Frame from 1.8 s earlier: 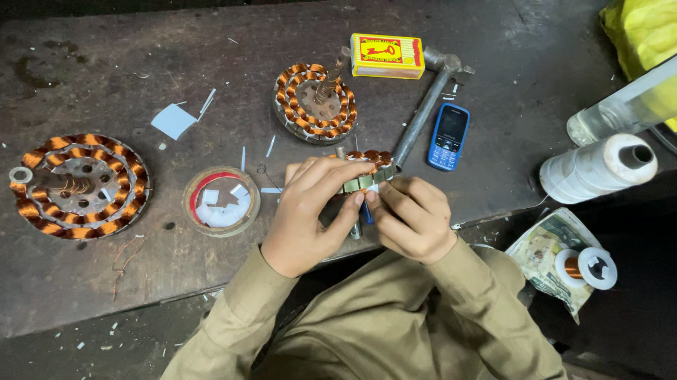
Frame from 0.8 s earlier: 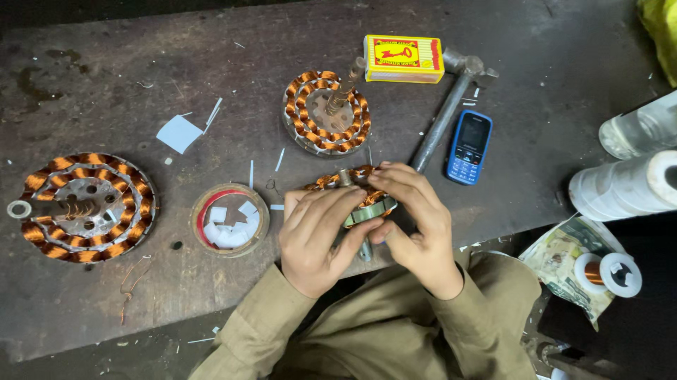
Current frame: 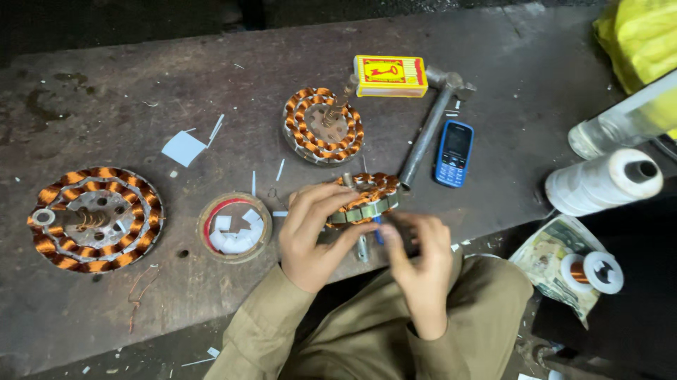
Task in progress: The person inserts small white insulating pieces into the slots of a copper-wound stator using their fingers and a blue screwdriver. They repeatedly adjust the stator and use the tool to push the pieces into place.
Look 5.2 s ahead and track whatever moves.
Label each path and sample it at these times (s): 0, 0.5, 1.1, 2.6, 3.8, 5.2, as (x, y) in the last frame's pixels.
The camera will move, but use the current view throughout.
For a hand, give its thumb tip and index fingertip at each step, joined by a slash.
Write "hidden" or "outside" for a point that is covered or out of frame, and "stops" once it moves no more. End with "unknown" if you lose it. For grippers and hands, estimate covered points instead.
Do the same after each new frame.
blue-handled screwdriver: (379, 227) (428, 234) (417, 283) (439, 246) (454, 262) (406, 207)
left hand: (372, 227)/(350, 195) (366, 224)/(349, 196) (366, 226)/(356, 195) (376, 229)/(365, 201) (378, 229)/(361, 203) (256, 216)/(259, 195)
right hand: (384, 230)/(396, 216) (435, 234)/(444, 238) (422, 270)/(472, 274) (440, 240)/(473, 245) (452, 259)/(486, 278) (416, 275)/(428, 273)

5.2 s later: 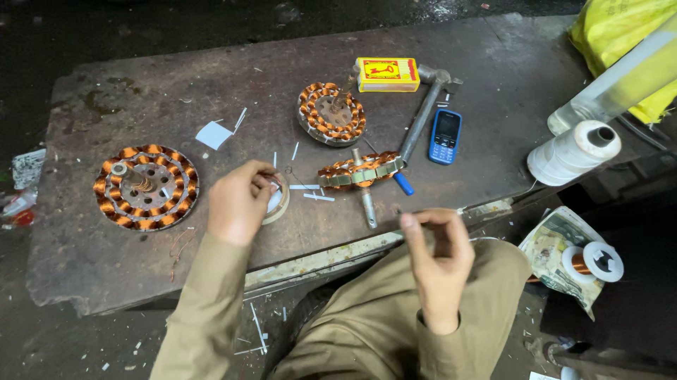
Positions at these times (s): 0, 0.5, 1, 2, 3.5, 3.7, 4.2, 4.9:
small white insulating piece: hidden (355, 211) (370, 206) (395, 255) (376, 185) (375, 183) stops
left hand: (269, 188)/(271, 170) (344, 215)/(346, 203) (360, 213)/(364, 196) (374, 246)/(376, 241) (357, 185)/(354, 158) (357, 184)/(354, 157) (362, 184)/(359, 157) (363, 184)/(360, 158)
right hand: (405, 222)/(415, 220) (360, 223)/(364, 212) (377, 217)/(382, 206) (405, 253)/(429, 264) (390, 197)/(384, 187) (390, 200)/(383, 185) (389, 201)/(381, 187) (383, 198)/(375, 182)

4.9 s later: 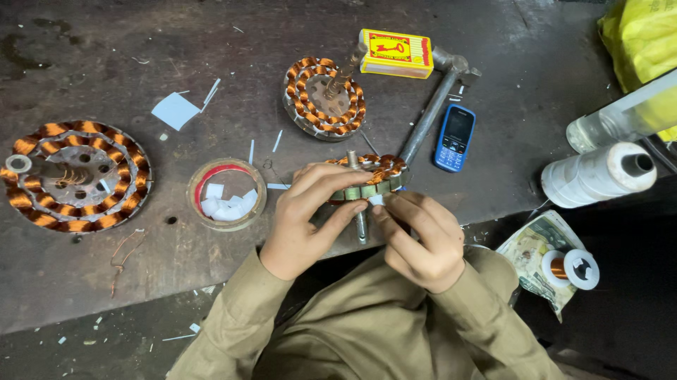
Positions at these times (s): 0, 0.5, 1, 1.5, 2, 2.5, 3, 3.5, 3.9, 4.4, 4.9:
copper-wound stator with green rim and steel shaft: (367, 179) (368, 179) (373, 176) (375, 178) (381, 178) (385, 176) (386, 177) (381, 177) stops
small white insulating piece: (377, 201) (384, 196) (390, 196) (389, 195) (393, 194) (394, 193) (394, 197) (398, 201) (396, 201) (390, 200) (389, 197)
left hand: (364, 206)/(365, 176) (372, 204)/(374, 172) (379, 201)/(381, 171) (376, 202)/(383, 170) (381, 200)/(388, 168) (380, 201)/(392, 169) (383, 202)/(388, 170) stops
right hand: (386, 224)/(380, 207) (394, 223)/(384, 203) (396, 225)/(391, 200) (400, 223)/(391, 196) (397, 219)/(393, 193) (398, 221)/(395, 190) (404, 212)/(399, 198) (407, 210)/(409, 204) (402, 209)/(407, 202) (404, 215)/(398, 205) (397, 212)/(395, 206)

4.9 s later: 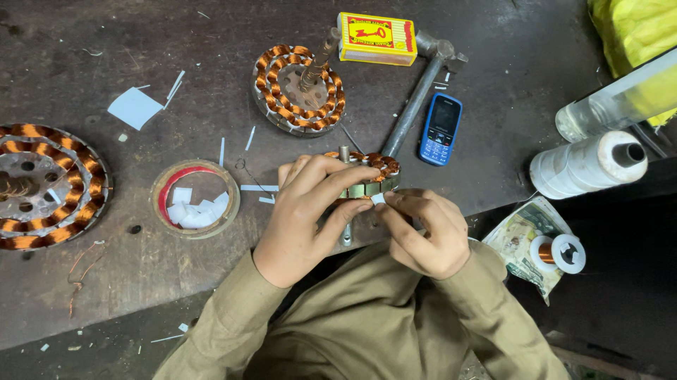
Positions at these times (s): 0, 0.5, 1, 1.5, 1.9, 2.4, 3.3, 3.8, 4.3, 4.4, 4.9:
small white insulating piece: (378, 198) (380, 197) (383, 197) stops
left hand: (369, 207)/(371, 169) (370, 205)/(376, 172) (367, 205)/(379, 171) (366, 209)/(379, 175) (367, 206)/(378, 173) (369, 206)/(381, 173) stops
right hand: (386, 213)/(383, 208) (397, 223)/(383, 203) (382, 222)/(374, 200) (398, 216)/(393, 210) (391, 216)/(386, 204) (395, 221)/(386, 206) (396, 210)/(401, 203) (396, 210)/(400, 206) (393, 218)/(386, 206) (395, 225)/(388, 209) (392, 224)/(386, 202)

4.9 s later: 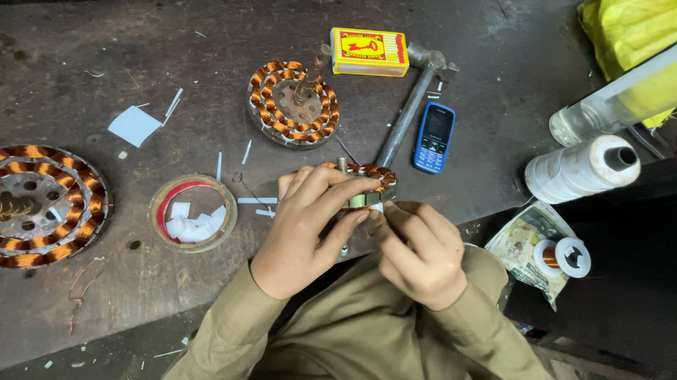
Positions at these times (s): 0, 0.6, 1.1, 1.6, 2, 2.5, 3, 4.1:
copper-wound stator with green rim and steel shaft: (365, 188) (369, 191) (374, 189) (370, 191) (355, 191) (344, 196) (341, 197) (345, 193)
small white insulating piece: (378, 208) (380, 210) (383, 210) hidden hidden hidden hidden (355, 217)
left hand: (365, 215)/(374, 180) (365, 219)/(375, 184) (363, 218)/(376, 185) (363, 218)/(374, 185) (348, 221)/(353, 186) (337, 224)/(339, 189) stops
right hand: (384, 231)/(376, 210) (383, 229)/(378, 216) (375, 209)/(386, 221) (380, 224)/(379, 212) (366, 233)/(363, 217) (374, 259)/(358, 235) (393, 255)/(384, 240) (363, 230)/(364, 229)

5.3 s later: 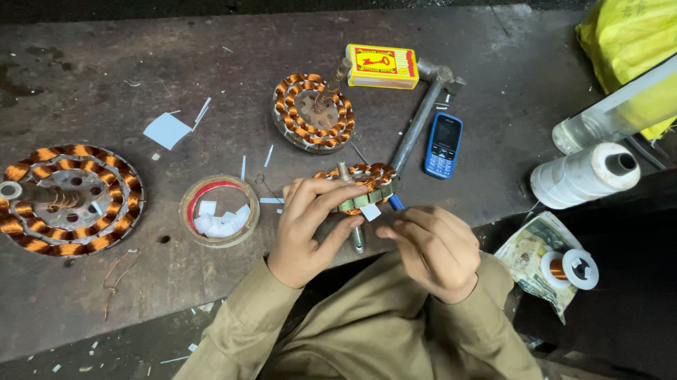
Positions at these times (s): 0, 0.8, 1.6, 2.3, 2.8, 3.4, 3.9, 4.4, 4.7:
small white insulating piece: (370, 211) (369, 211) (375, 213) (384, 223) (385, 224) (384, 223) (397, 219) (392, 217) (385, 212)
right hand: (382, 225)/(401, 218) (375, 232)/(367, 219) (382, 226)/(379, 219) (420, 233)/(432, 243) (383, 224)/(397, 219) (392, 223)/(401, 217) (403, 228)/(403, 218) (399, 236)/(391, 220) (378, 223)/(383, 227)

